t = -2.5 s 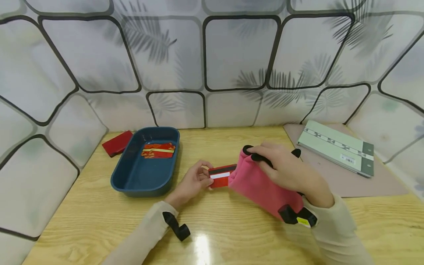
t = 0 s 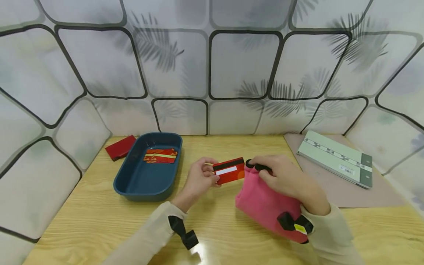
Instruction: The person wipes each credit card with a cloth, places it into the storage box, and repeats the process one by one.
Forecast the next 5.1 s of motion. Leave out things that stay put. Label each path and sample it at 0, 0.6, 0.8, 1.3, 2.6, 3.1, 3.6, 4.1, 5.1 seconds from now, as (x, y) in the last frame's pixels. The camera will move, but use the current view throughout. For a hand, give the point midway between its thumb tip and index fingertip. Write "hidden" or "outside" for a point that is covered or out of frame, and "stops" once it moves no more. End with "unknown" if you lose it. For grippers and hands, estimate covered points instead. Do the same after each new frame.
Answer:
pink cloth with black trim: (270, 202) (256, 200) (253, 200) (260, 197) (259, 194) (255, 196) (258, 196) (275, 195) (258, 198)
red credit card: (229, 171) (238, 179) (236, 180) (233, 175) (234, 172) (236, 172) (235, 174) (233, 175) (239, 179)
left hand: (219, 170) (232, 175) (230, 175) (223, 171) (225, 167) (229, 169) (226, 170) (222, 170) (230, 175)
right hand: (253, 167) (240, 175) (238, 176) (248, 168) (240, 171) (238, 171) (244, 170) (260, 167) (240, 177)

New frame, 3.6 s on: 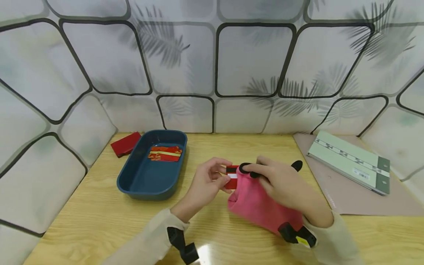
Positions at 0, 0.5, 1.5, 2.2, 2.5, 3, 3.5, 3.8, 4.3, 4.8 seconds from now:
pink cloth with black trim: (265, 201) (282, 200) (264, 202) (269, 203) (276, 203) (295, 200) (292, 199) (291, 199) (282, 203) (269, 202)
red credit card: (241, 177) (238, 177) (245, 181) (242, 179) (243, 179) (241, 176) (239, 171) (236, 167) (234, 161) (245, 170)
left hand: (232, 171) (227, 171) (235, 177) (230, 173) (230, 172) (227, 171) (227, 169) (222, 165) (227, 166) (233, 170)
right hand: (250, 172) (268, 170) (245, 179) (253, 175) (260, 173) (275, 166) (276, 163) (275, 163) (265, 168) (253, 172)

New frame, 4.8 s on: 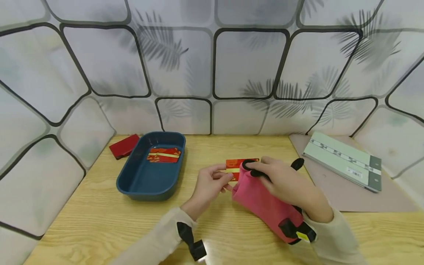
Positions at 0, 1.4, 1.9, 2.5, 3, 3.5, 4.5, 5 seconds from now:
pink cloth with black trim: (266, 199) (271, 199) (289, 196) (269, 201) (264, 204) (276, 194) (280, 199) (273, 208)
red credit card: (242, 169) (246, 175) (239, 165) (249, 177) (247, 178) (244, 174) (248, 174) (247, 172)
left hand: (231, 170) (236, 177) (227, 169) (237, 174) (238, 175) (232, 171) stops
right hand: (251, 171) (257, 169) (272, 169) (251, 178) (246, 178) (262, 169) (261, 176) (250, 180)

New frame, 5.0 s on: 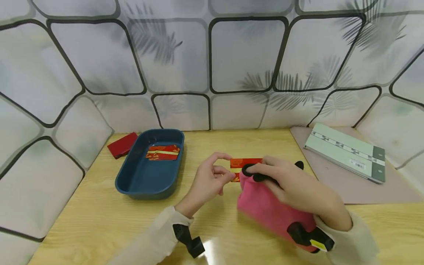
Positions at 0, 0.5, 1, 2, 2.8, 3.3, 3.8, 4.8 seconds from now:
pink cloth with black trim: (274, 205) (268, 199) (270, 196) (281, 184) (281, 181) (302, 179) (299, 180) (293, 182)
red credit card: (246, 169) (248, 173) (243, 174) (169, 139) (164, 154) (165, 158) stops
left hand: (232, 165) (237, 171) (232, 171) (158, 138) (152, 144) (217, 175) (246, 185) (252, 185)
right hand: (250, 177) (248, 175) (251, 170) (262, 160) (269, 150) (294, 143) (291, 143) (282, 148)

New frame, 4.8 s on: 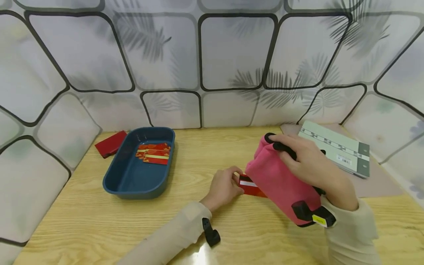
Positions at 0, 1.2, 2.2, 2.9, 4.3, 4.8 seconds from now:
pink cloth with black trim: (282, 180) (262, 199) (264, 196) (280, 191) (255, 197) (261, 191)
red credit card: (254, 186) (242, 167) (237, 175) (236, 173) (236, 166) (236, 169)
left hand: (243, 182) (230, 164) (227, 172) (222, 170) (226, 165) (227, 167)
right hand: (272, 146) (241, 172) (248, 169) (264, 163) (236, 170) (247, 165)

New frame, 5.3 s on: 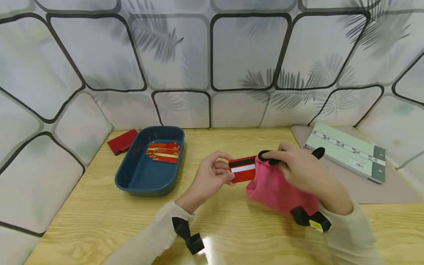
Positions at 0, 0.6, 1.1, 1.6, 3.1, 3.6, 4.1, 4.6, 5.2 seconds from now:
pink cloth with black trim: (282, 187) (298, 184) (283, 194) (265, 198) (284, 183) (279, 190) (277, 196) (269, 198) (265, 196)
red credit card: (246, 169) (239, 158) (240, 161) (249, 170) (237, 164) (233, 154) (230, 153) (239, 164) (242, 166)
left hand: (233, 167) (226, 160) (228, 161) (236, 167) (223, 160) (221, 155) (219, 162) (227, 167) (231, 165)
right hand: (269, 160) (283, 156) (265, 168) (245, 174) (268, 158) (262, 161) (258, 166) (251, 171) (246, 173)

